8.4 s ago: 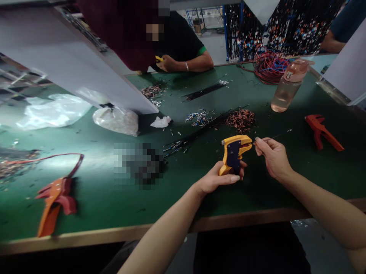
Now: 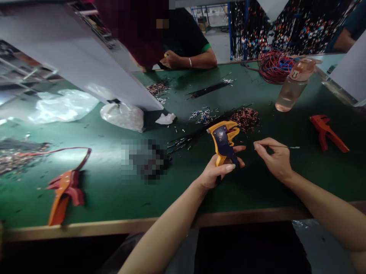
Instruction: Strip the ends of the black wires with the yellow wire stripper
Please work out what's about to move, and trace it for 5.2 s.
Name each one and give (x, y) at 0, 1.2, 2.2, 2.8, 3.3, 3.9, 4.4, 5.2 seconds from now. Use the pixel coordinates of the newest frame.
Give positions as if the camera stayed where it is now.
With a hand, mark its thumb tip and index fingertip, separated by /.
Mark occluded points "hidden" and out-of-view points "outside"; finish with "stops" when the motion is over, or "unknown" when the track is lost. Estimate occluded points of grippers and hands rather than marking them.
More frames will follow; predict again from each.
yellow and blue wire stripper: (222, 140) (232, 145) (225, 143) (236, 150) (237, 152) (237, 153) (215, 139) (204, 131)
thin black wire: (272, 145) (267, 160) (272, 159) (272, 138) stops
left hand: (234, 168)/(242, 151) (243, 168)/(243, 159) (240, 162)/(235, 163) (239, 179)/(247, 163) (240, 179)/(247, 166) (245, 172)/(238, 176) (231, 164)/(236, 152) (223, 149)/(225, 138)
right hand: (254, 144)/(252, 149) (250, 153)/(249, 161) (253, 152)/(253, 159) (262, 138)/(263, 143) (258, 139)/(261, 145) (260, 139)/(262, 146) (256, 139)/(259, 147) (256, 138)/(258, 144)

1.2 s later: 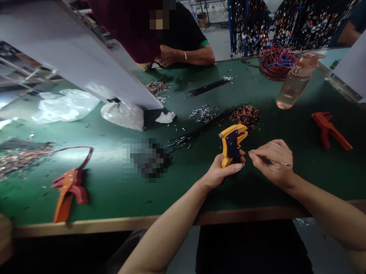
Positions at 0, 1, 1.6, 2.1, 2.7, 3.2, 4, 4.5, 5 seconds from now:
yellow and blue wire stripper: (232, 143) (225, 141) (236, 149) (237, 150) (237, 152) (215, 137) (203, 129) (213, 130) (213, 130)
thin black wire: (267, 158) (273, 158) (273, 136) (271, 138) (272, 139) (272, 138) (271, 136) (270, 139) (269, 140)
left hand: (243, 167)/(243, 157) (240, 160)/(235, 162) (239, 178)/(247, 162) (240, 178)/(247, 164) (246, 171)/(238, 175) (231, 162)/(237, 151) (223, 148)/(225, 137) stops
right hand: (250, 152)/(249, 159) (253, 150)/(253, 157) (262, 136)/(263, 141) (259, 137)/(262, 143) (260, 137)/(262, 144) (257, 137)/(259, 145) (257, 136)/(259, 142) (255, 139)/(256, 142) (254, 140)/(255, 144)

